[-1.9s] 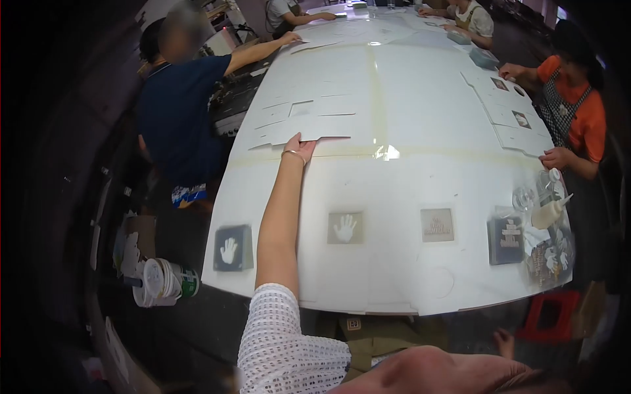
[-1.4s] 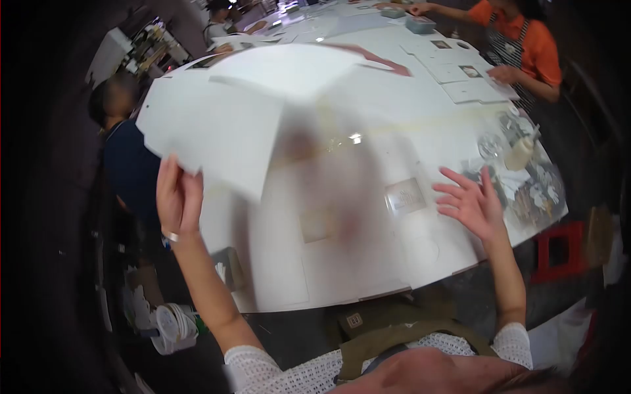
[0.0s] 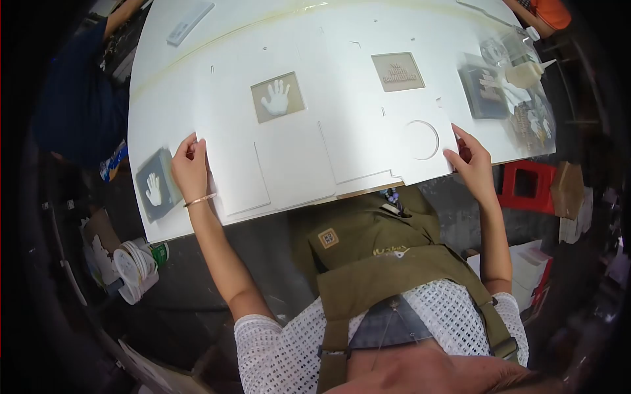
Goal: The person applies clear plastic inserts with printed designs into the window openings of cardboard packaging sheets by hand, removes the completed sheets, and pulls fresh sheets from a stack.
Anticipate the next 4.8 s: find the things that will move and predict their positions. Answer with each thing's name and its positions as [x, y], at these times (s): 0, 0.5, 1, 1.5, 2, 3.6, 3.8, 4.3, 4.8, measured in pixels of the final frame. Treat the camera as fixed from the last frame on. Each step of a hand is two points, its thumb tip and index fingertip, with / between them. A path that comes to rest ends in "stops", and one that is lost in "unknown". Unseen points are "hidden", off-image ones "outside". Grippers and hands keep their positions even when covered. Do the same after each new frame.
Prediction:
clear insert with Christmas lettering: [487, 87] [487, 87] [491, 87] [490, 84] [435, 77] [400, 73] stops
clear insert with white handprint: [154, 189] [154, 189] [154, 189] [154, 189] [154, 189] [154, 189] [154, 189] [155, 181] [166, 180]
left hand: [203, 142]/[197, 136] [206, 149]/[197, 140] [184, 154]/[180, 145] [258, 130]/[257, 114] [374, 117]/[384, 101] unknown
right hand: [449, 152]/[453, 127] [448, 150]/[452, 128] [512, 88]/[513, 81] [506, 81]/[508, 85] [443, 63]/[439, 60] [422, 66]/[420, 62] [422, 65]/[420, 53] [432, 58]/[432, 59] [438, 77]/[434, 80]

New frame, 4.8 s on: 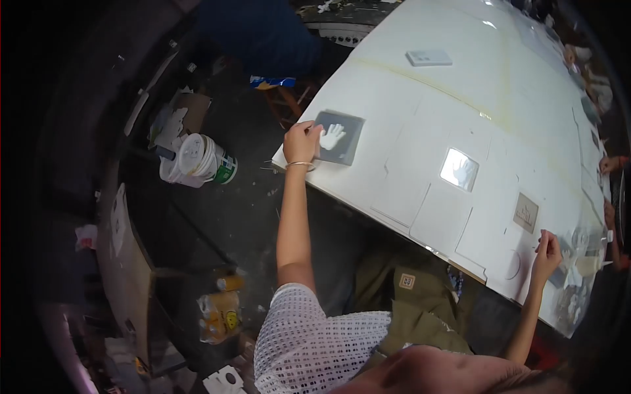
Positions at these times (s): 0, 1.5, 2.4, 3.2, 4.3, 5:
clear insert with white handprint: [333, 137] [408, 155] [463, 170] stops
left hand: [322, 127]/[313, 123] [387, 139]/[387, 137] [431, 186]/[436, 178] [436, 188]/[442, 179] [440, 283]/[448, 277] [446, 295]/[452, 293]
right hand: [547, 232]/[543, 232] [442, 158]/[439, 135] [487, 160]/[485, 164] [482, 162]/[481, 162] [467, 313]/[465, 310] [447, 307]/[449, 307]

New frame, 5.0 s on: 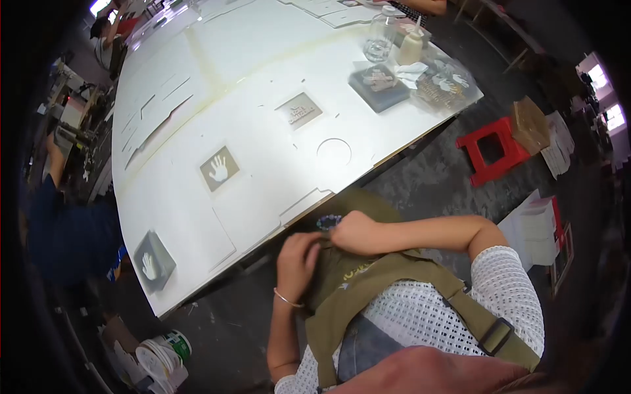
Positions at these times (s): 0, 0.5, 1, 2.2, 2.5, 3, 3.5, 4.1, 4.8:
white die-cut cardboard sheet: [155, 116] [155, 116] [155, 116] [155, 116] [155, 116] [155, 116] [155, 116] [151, 116] [156, 131]
smartphone: hidden [356, 250] [445, 94] [430, 103] stops
left hand: [318, 246]/[319, 238] [331, 245]/[336, 241] [332, 237]/[331, 236] [341, 222]/[338, 213] [303, 231]/[310, 211] [150, 212]/[143, 202] [155, 211]/[147, 202] [145, 136]/[151, 136] [82, 185]/[84, 170]
right hand: [343, 242]/[346, 239] [399, 256]/[401, 250] [470, 114]/[476, 105] [386, 127]/[388, 114] [382, 115]/[381, 108] [389, 109]/[392, 105] [249, 86]/[242, 81] [286, 106]/[277, 103] [308, 56]/[281, 75]

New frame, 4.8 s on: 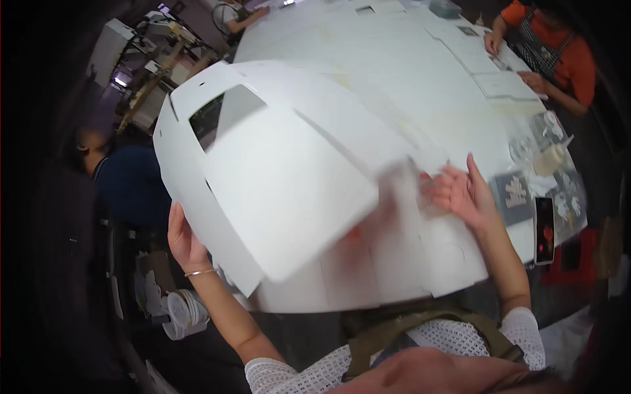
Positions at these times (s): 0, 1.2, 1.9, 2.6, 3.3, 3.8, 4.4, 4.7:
white die-cut cardboard sheet: [281, 163] [372, 242] [383, 236] stops
clear insert with Christmas lettering: [515, 193] [515, 193] [515, 193] [539, 205] [438, 199] [436, 199] stops
left hand: [181, 202]/[186, 185] [279, 242]/[273, 232] [231, 250]/[225, 242] [256, 245]/[255, 236] [403, 255]/[415, 235] [410, 261]/[421, 227] stops
right hand: [469, 157]/[435, 164] [475, 248]/[476, 231] [530, 189]/[536, 179] [550, 184]/[549, 183] [462, 182]/[460, 181] [456, 184]/[455, 182] [455, 185]/[455, 184] [456, 182]/[462, 173]

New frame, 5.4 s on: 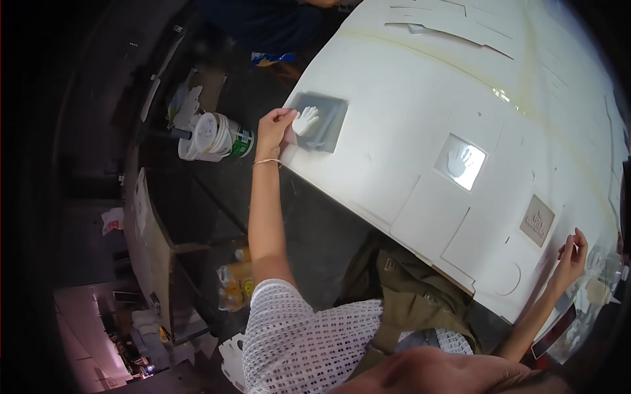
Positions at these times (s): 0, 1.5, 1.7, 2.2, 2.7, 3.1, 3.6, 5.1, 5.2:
white die-cut cardboard sheet: [449, 20] [449, 20] [449, 20] [449, 20] [449, 20] [449, 20] [455, 16] [461, 197] [459, 198]
clear insert with white handprint: [307, 120] [460, 160] [462, 160] [460, 158] [460, 160] [460, 160] [460, 160] hidden hidden
left hand: [295, 111]/[294, 111] [417, 178]/[422, 167] [419, 180]/[424, 168] [421, 183]/[427, 169] [423, 181]/[429, 169] [439, 99]/[443, 88] [457, 19]/[462, 20] [390, 126]/[388, 113] [388, 127]/[386, 113]
right hand: [575, 237]/[578, 229] [495, 152]/[490, 148] [495, 151]/[491, 148] [493, 152]/[489, 147] [493, 158]/[494, 142] [565, 212]/[567, 200] [561, 230]/[562, 220] [537, 277]/[541, 267] [535, 277]/[541, 267]

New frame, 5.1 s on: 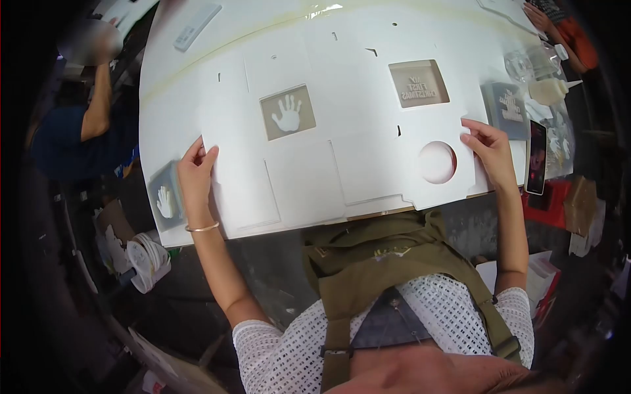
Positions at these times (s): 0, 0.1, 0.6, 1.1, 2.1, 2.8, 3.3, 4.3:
clear insert with Christmas lettering: [509, 106] [509, 106] [509, 106] [509, 108] [466, 91] [428, 90] [419, 95] [417, 97]
clear insert with white handprint: [165, 201] [165, 201] [165, 201] [165, 201] [158, 203] [196, 146] [194, 146] [191, 144]
left hand: [215, 148]/[209, 139] [217, 149]/[208, 139] [200, 152]/[188, 139] [153, 180]/[146, 174] [128, 199]/[125, 198] [170, 137]/[173, 132] stops
right hand: [464, 138]/[461, 124] [463, 139]/[460, 125] [501, 122]/[499, 112] [519, 99]/[531, 91] [494, 73]/[489, 67] [455, 68]/[450, 63] [440, 74]/[437, 69] [439, 79]/[438, 75]

